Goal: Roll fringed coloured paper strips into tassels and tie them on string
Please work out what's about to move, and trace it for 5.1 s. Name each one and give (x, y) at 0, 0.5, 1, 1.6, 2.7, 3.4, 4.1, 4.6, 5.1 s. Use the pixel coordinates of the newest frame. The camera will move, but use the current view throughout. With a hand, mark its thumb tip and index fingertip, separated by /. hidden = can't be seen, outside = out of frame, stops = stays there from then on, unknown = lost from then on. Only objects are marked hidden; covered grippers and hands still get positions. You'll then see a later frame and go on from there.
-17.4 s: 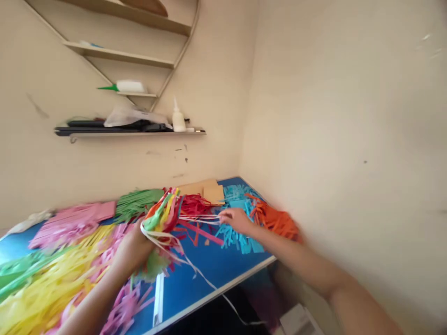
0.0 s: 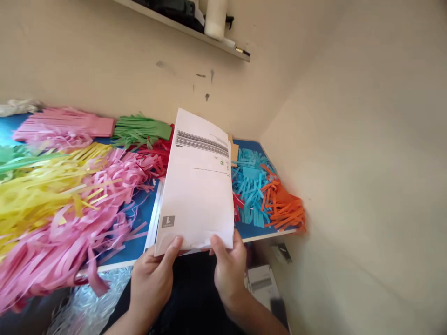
white printed paper booklet: (198, 184) (202, 188) (212, 178) (202, 189) (208, 185) (219, 180) (204, 271) (237, 252) (218, 249)
right hand: (213, 237)/(217, 232) (214, 236)/(218, 232) (210, 247)/(218, 245) (214, 234)/(217, 226) (206, 247)/(213, 244) (218, 240)/(228, 232) (222, 320)/(224, 258) (273, 214)/(252, 210) (245, 225)/(232, 224)

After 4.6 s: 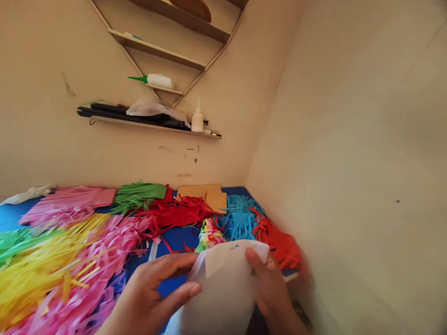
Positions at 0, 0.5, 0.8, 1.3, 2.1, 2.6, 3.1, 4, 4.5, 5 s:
white printed paper booklet: (223, 288) (211, 297) (202, 305) (194, 302) (199, 313) (209, 311) (214, 302) hidden hidden outside
folded tan paper sheet: (217, 200) (217, 200) (217, 200) (217, 200) (217, 200) (217, 200) (217, 200) (216, 200) (217, 183) (249, 313)
left hand: (195, 275)/(198, 256) (186, 265)/(192, 263) (175, 268)/(183, 274) unknown
right hand: (249, 249)/(237, 250) (234, 268)/(225, 271) (226, 267)/(216, 267) (230, 262)/(218, 273) (218, 287)/(203, 301) (219, 283)/(215, 298) (226, 264)/(234, 286) (224, 203)/(223, 206) (227, 181)/(227, 182) (243, 270)/(240, 268)

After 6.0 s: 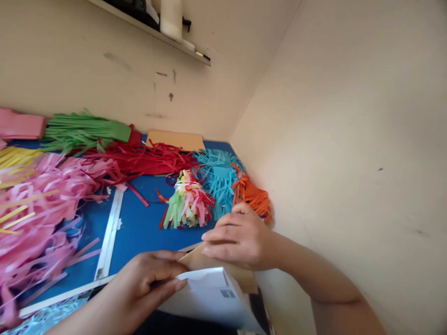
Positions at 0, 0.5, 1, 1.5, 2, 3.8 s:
white printed paper booklet: (213, 300) (197, 241) (206, 239) (208, 239) (213, 268) (132, 220)
folded tan paper sheet: (217, 262) (194, 203) (205, 205) (207, 208) (210, 216) (79, 164)
left hand: (189, 280)/(189, 293) (175, 245)/(173, 248) (185, 245)/(181, 246) (188, 248)/(185, 251) (194, 254)/(191, 255) (122, 245)/(123, 216)
right hand: (209, 252)/(203, 254) (199, 253)/(200, 251) (193, 248)/(196, 247) (195, 245)/(194, 244) (216, 233)/(225, 225) (140, 250)/(145, 254)

